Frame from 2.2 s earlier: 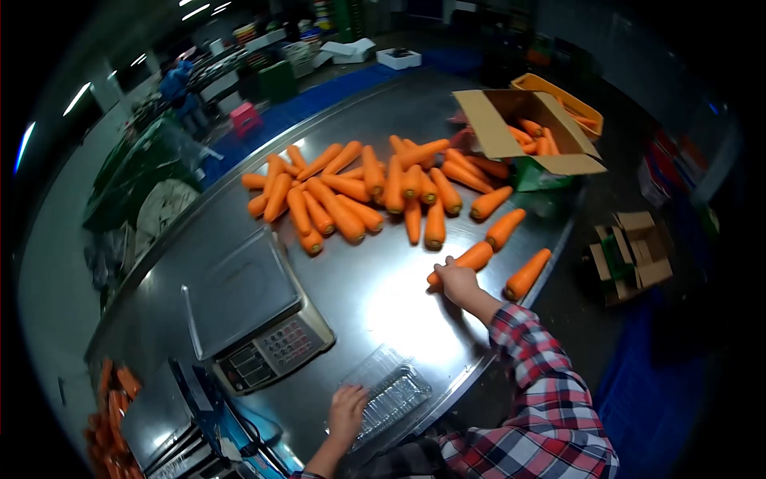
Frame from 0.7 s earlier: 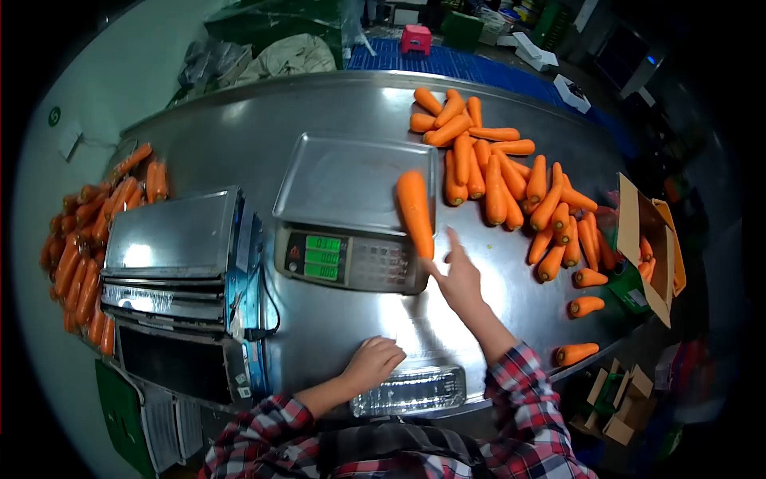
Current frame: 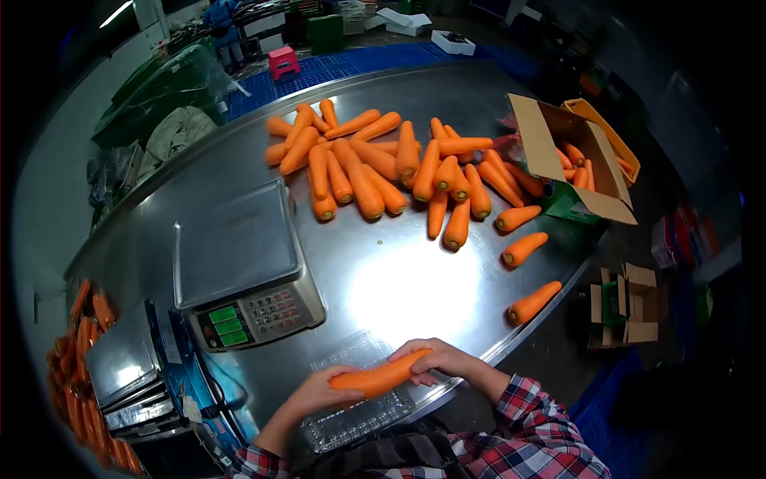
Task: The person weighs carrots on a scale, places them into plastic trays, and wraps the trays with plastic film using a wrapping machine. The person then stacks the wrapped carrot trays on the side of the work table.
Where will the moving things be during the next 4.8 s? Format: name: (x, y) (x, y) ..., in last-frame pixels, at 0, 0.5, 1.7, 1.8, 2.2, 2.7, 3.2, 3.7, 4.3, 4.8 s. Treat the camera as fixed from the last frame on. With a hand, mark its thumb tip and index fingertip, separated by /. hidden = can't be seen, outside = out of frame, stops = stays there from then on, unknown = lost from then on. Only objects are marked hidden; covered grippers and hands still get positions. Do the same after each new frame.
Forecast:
orange carrot: (378, 377) (367, 354) (353, 378) (351, 379) (343, 379) (336, 367) (175, 396) (110, 387) stops
orange carrot: (426, 171) (426, 169) (364, 352) (360, 354) (354, 356) (353, 346) (171, 382) (107, 371) stops
clear plastic tray: (347, 363) (347, 363) (357, 367) (355, 368) (349, 367) (346, 356) (180, 388) (111, 380) stops
sheet of plastic film: hidden hidden hidden hidden hidden hidden hidden hidden (120, 415) (93, 369)
left hand: (360, 388)/(355, 371) (320, 349)/(333, 356) (336, 398)/(321, 373) (334, 400)/(320, 376) (325, 399)/(312, 374) (307, 377)/(296, 359) (143, 411)/(139, 394) (95, 393)/(94, 386) (101, 415)/(105, 419) (73, 362)/(78, 370)
right hand: (412, 367)/(391, 361) (413, 200)/(427, 179) (402, 356)/(378, 339) (397, 354)/(372, 339) (393, 356)/(379, 338) (397, 343)/(396, 338) (208, 382)/(206, 376) (125, 377)/(126, 373) (140, 404)/(146, 406) (95, 331)/(99, 336)

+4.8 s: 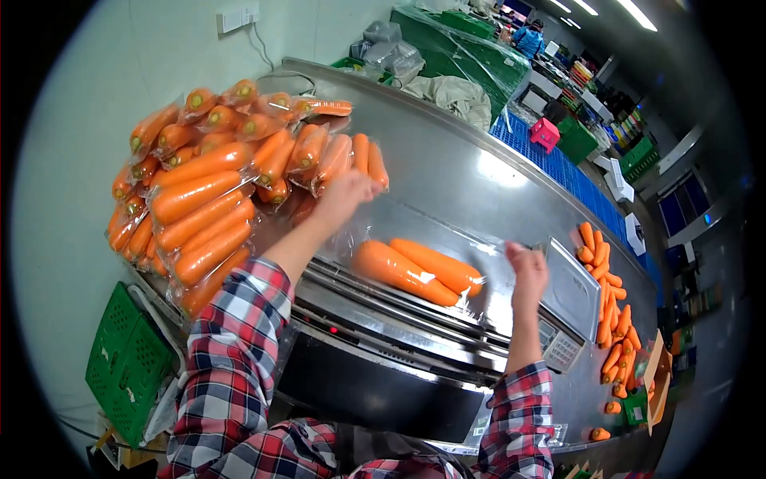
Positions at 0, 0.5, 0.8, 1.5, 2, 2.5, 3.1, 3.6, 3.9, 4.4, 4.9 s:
orange carrot: (403, 272) (402, 273) (388, 321) (341, 436) (343, 476) (360, 451) (343, 158) hidden hidden hidden hidden
orange carrot: (439, 266) (436, 265) (428, 309) (364, 412) outside (397, 437) (357, 132) hidden hidden hidden hidden
clear plastic tray: (419, 272) (418, 271) (406, 317) (352, 423) (396, 478) (378, 442) (348, 147) hidden hidden hidden hidden
stack of clear plastic trays: (540, 434) (540, 434) (540, 434) (540, 434) (540, 434) (540, 434) (540, 434) (540, 434) (537, 431) (542, 422) (520, 421)
sheet of plastic film: (429, 243) (418, 269) (406, 315) (352, 422) outside (378, 442) (348, 147) hidden hidden hidden hidden
left hand: (376, 181)/(368, 197) (368, 233)/(357, 244) (345, 268)/(334, 283) (287, 431)/(300, 424) (347, 409)/(359, 392) (336, 404)/(356, 416) (297, 134)/(319, 136) (309, 137)/(316, 133) (370, 210)/(388, 197) (529, 434)/(539, 428) (515, 435)/(526, 428)
right hand: (523, 251)/(514, 254) (486, 283)/(478, 295) (489, 326)/(480, 341) (431, 390)/(429, 388) outside/(383, 476) (450, 422)/(436, 425) (460, 412)/(450, 412) (508, 429)/(504, 425) (537, 449)/(543, 438) (566, 433)/(567, 427) (598, 429)/(601, 419)

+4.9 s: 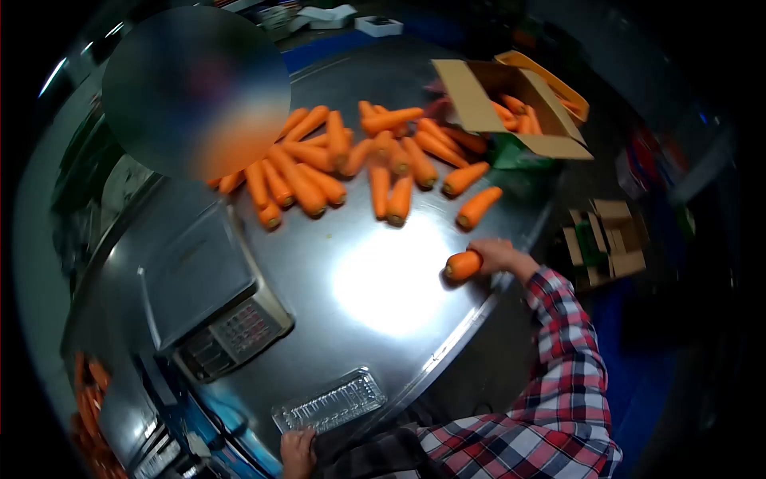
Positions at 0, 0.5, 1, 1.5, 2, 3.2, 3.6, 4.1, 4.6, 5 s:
orange carrot: (469, 262) (202, 269) (178, 306) (178, 306) (236, 330) (312, 367) (315, 368) stops
orange carrot: (337, 139) (337, 139) (337, 139) (337, 139) (337, 139) (336, 138) (347, 257) (334, 281) stops
orange carrot: (379, 189) (379, 189) (379, 189) (379, 189) (379, 189) (379, 189) (379, 189) (378, 192) (385, 204) (393, 262)
clear plastic tray: hidden (322, 404) (284, 378) (313, 371) (319, 363) stops
stack of clear plastic trays: (329, 404) (329, 409) (344, 411) stops
left hand: (315, 443)/(312, 430) (315, 451)/(314, 443) (279, 399)/(273, 401) (316, 401)/(308, 393) (259, 398)/(226, 383) (298, 390)/(278, 366) (298, 390)/(279, 365) (300, 390)/(278, 366) (304, 396)/(282, 372) (298, 396)/(282, 371)
right hand: (477, 271)/(466, 253) (214, 281)/(216, 256) (280, 288)/(278, 276) (236, 264)/(232, 239) (288, 326)/(284, 322) (333, 150)/(347, 133) (369, 270)/(365, 249) (366, 177)/(366, 164) (364, 190)/(360, 168) (420, 235)/(415, 241)

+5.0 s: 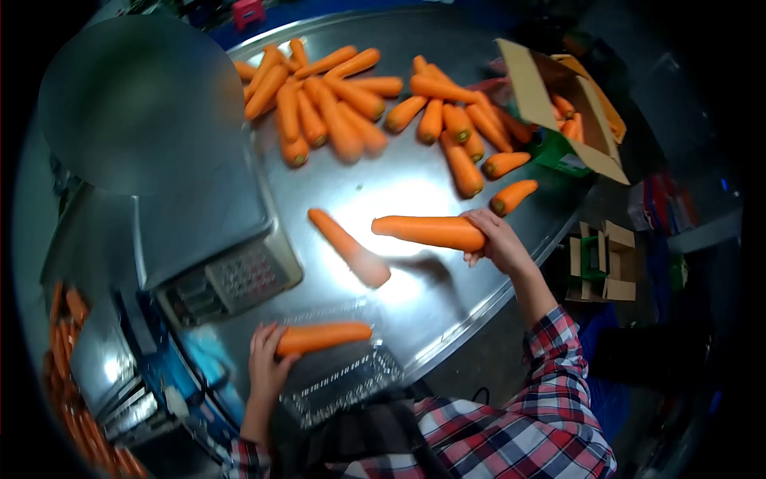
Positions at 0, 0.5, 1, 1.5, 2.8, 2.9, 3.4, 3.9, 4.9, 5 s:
orange carrot: (321, 336) (316, 341) (316, 337) (270, 359) (92, 401) (92, 401) (92, 401) (92, 401) (155, 461) (159, 464)
orange carrot: (431, 232) (341, 310) (335, 309) (293, 317) (88, 382) (88, 382) (88, 382) (88, 382) (145, 451) (147, 453)
clear plastic tray: (326, 328) (328, 327) (326, 323) (286, 336) (92, 391) (92, 391) (92, 391) (92, 391) (150, 458) (153, 460)
sheet of plastic film: hidden hidden hidden hidden (131, 400) (120, 411) (110, 419) (100, 373) (157, 446) (161, 449)
left hand: (295, 358)/(283, 330) (297, 357)/(280, 329) (283, 345)/(262, 325) (233, 369)/(219, 346) (103, 437)/(101, 440) (105, 436)/(101, 437) (84, 434)/(90, 443) (74, 383)/(75, 380) (128, 457)/(134, 461) (138, 461)/(146, 466)
right hand: (473, 213)/(462, 217) (368, 319)/(367, 301) (388, 298)/(385, 295) (361, 310)/(361, 310) (124, 410)/(130, 412) (122, 411)/(128, 412) (107, 409)/(115, 421) (84, 358)/(86, 355) (149, 445)/(155, 445) (149, 450)/(149, 447)

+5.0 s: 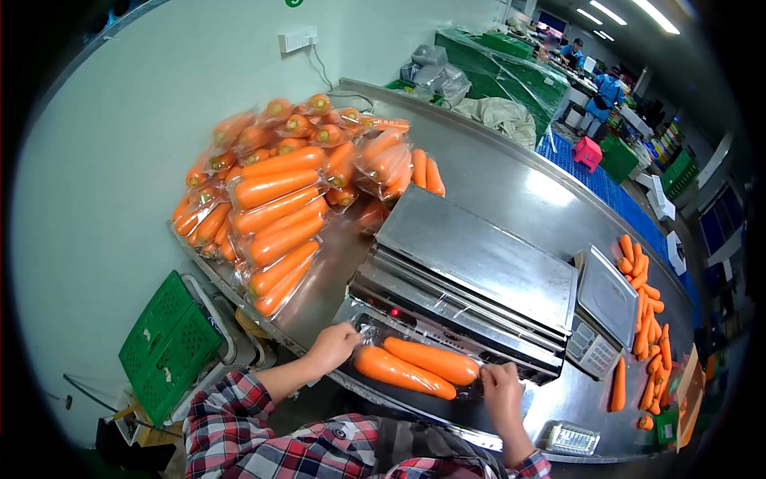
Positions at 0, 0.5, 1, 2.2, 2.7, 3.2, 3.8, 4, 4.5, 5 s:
orange carrot: (402, 372) (375, 412) (364, 422) (399, 146) (401, 161) stops
orange carrot: (619, 386) (619, 386) (619, 386) (619, 386) (619, 386) (619, 386) (620, 377) (629, 343) (616, 316) (616, 316)
orange carrot: (433, 360) (396, 387) (429, 450) (399, 123) (392, 141) stops
clear plastic tray: (416, 368) (384, 398) (426, 437) (400, 136) (397, 152) stops
sheet of plastic film: (416, 365) (382, 395) (421, 433) (400, 136) (397, 152) stops
left hand: (359, 334)/(352, 344) (328, 392)/(334, 404) (339, 415)/(367, 397) (362, 124)/(371, 130) (358, 143)/(362, 146) (579, 443)/(584, 434) (591, 411)/(599, 407) (574, 410)/(581, 408) (579, 416)/(587, 411) (580, 423)/(575, 421)
right hand: (486, 373)/(486, 370) (454, 369)/(460, 372) (421, 420)/(406, 412) (520, 402)/(508, 397) (573, 455)/(584, 440) (571, 457)/(575, 454) (622, 392)/(628, 385) (637, 369)/(649, 353) (616, 387)/(622, 371) (615, 405)/(615, 402)

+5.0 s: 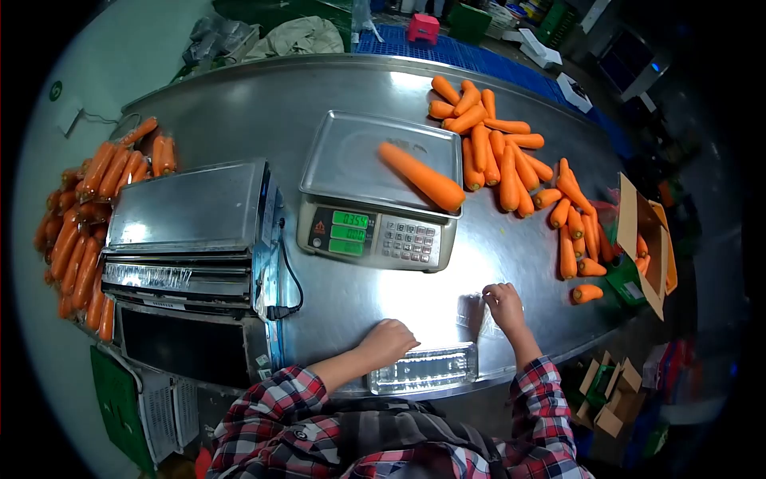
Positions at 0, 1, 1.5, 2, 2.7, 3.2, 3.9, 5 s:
orange carrot: (423, 177) (582, 241) (646, 273) stops
orange carrot: (576, 223) (576, 223) (576, 223) (580, 225) (516, 234) (482, 288) (456, 314) (444, 305)
orange carrot: (567, 255) (567, 255) (567, 255) (567, 255) (567, 255) (567, 255) (537, 257) (481, 295)
clear plastic tray: (434, 315) (461, 305) (461, 305) (461, 305) (458, 307) (456, 312) (456, 312) (459, 304)
left hand: (414, 346)/(407, 343) (453, 335)/(453, 333) (449, 332)/(448, 330) (459, 329)/(457, 328) (472, 315)/(468, 309) (476, 301)/(484, 270) (443, 319)/(447, 293) (439, 300)/(434, 278)
right hand: (487, 298)/(486, 294) (599, 262)/(591, 258) (607, 242)/(618, 235) (597, 250)/(592, 243) (533, 235)/(532, 223) (558, 267)/(555, 266) (544, 273)/(544, 269) (520, 313)/(518, 311)

